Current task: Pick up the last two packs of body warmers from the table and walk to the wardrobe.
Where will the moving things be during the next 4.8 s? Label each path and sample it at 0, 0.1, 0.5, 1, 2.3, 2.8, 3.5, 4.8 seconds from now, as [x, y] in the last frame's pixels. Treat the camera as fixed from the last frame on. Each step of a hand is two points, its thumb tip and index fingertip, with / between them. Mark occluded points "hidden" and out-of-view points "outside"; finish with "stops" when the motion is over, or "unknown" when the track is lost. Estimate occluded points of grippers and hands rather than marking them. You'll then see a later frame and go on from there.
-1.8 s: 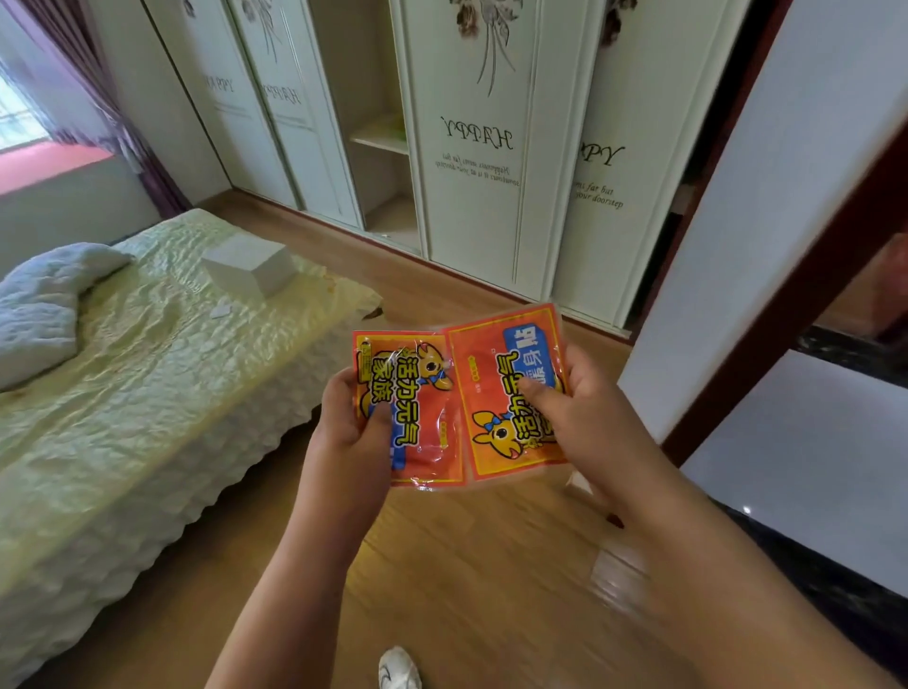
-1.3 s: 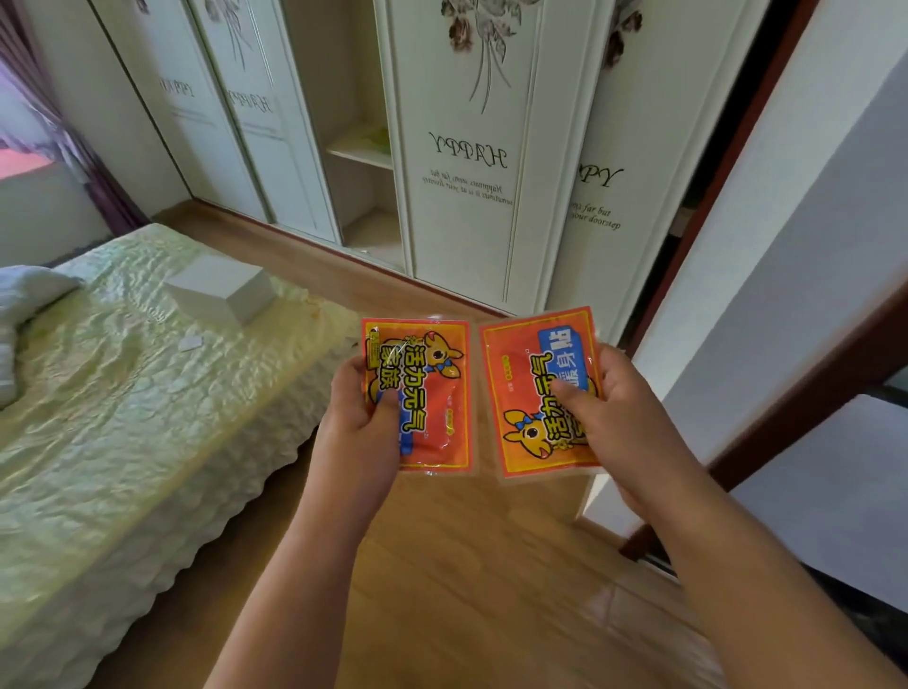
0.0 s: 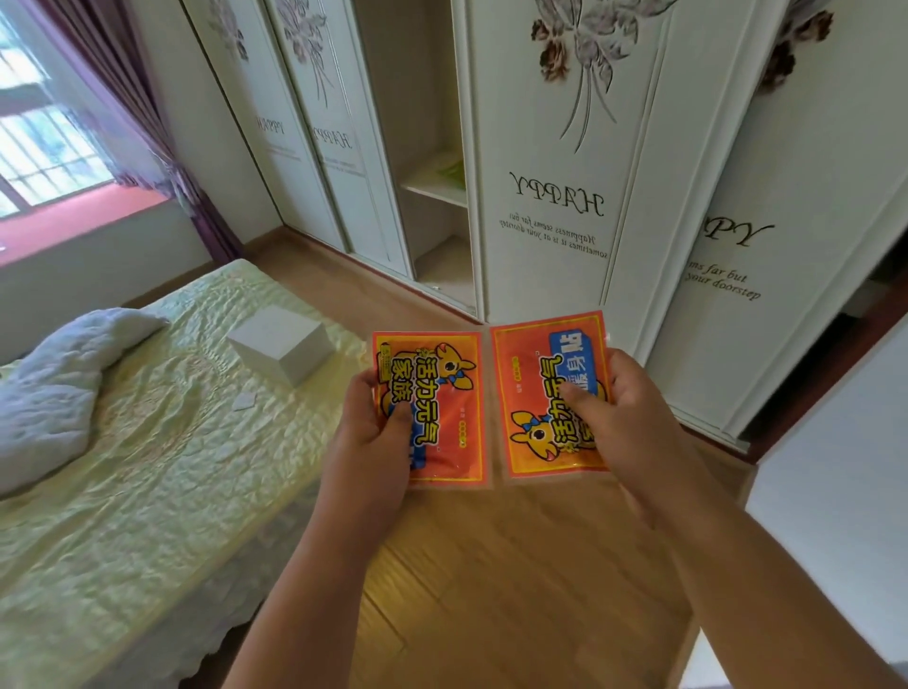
orange body warmer pack: [428, 408] [441, 396] [488, 320] [484, 227] [465, 162] [458, 135] [389, 135] [355, 108]
orange body warmer pack: [555, 396] [561, 390] [593, 321] [572, 222] [523, 148] [509, 123] [431, 124] [383, 103]
left hand: [403, 403]/[407, 372] [414, 389]/[421, 361] [464, 318]/[475, 291] [468, 225]/[473, 202] [451, 164]/[456, 147] [447, 135]/[447, 123] [380, 137]/[380, 126] [347, 110]/[345, 100]
right hand: [558, 375]/[562, 364] [568, 366]/[571, 357] [600, 304]/[603, 292] [582, 206]/[582, 193] [527, 139]/[525, 133] [513, 113]/[512, 108] [433, 118]/[431, 114] [382, 98]/[379, 95]

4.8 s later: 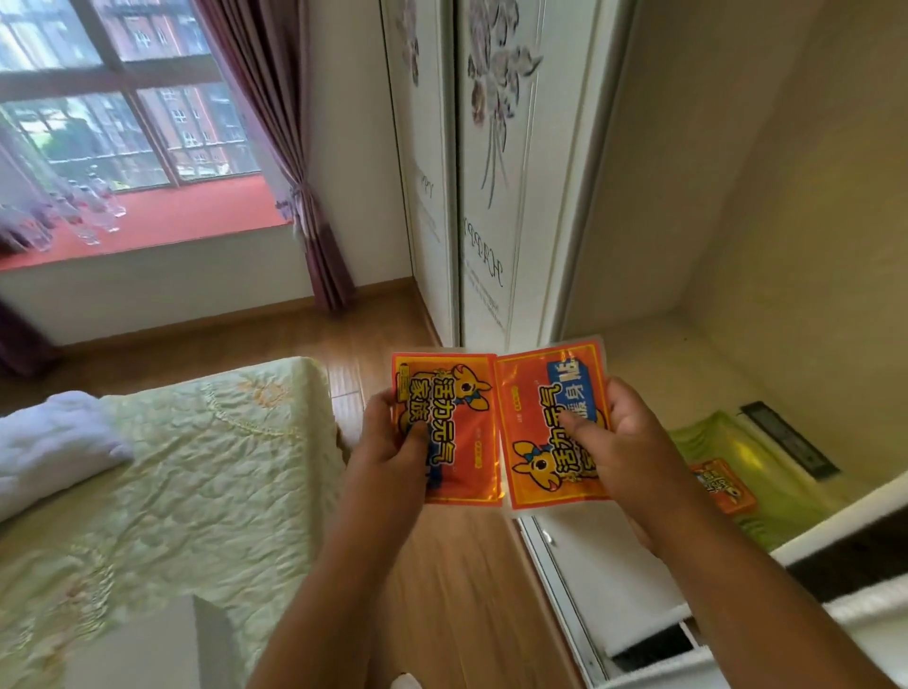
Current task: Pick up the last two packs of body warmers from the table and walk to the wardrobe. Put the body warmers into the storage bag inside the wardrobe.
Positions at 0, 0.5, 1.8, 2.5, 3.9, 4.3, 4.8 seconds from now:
orange body warmer pack: [447, 426] [431, 321] [655, 248] [652, 305] [638, 385] [650, 411] [660, 456]
orange body warmer pack: [556, 425] [518, 349] [722, 295] [691, 369] [700, 462] [710, 451] [710, 451]
left hand: [419, 423]/[425, 392] [413, 318]/[421, 298] [645, 244]/[661, 226] [657, 307]/[671, 287] [622, 377]/[640, 367] [633, 402]/[654, 394] [635, 450]/[636, 444]
right hand: [562, 408]/[557, 388] [523, 328]/[522, 316] [730, 269]/[738, 259] [703, 355]/[714, 345] [668, 479]/[683, 480] [657, 435]/[661, 435] [654, 484]/[676, 481]

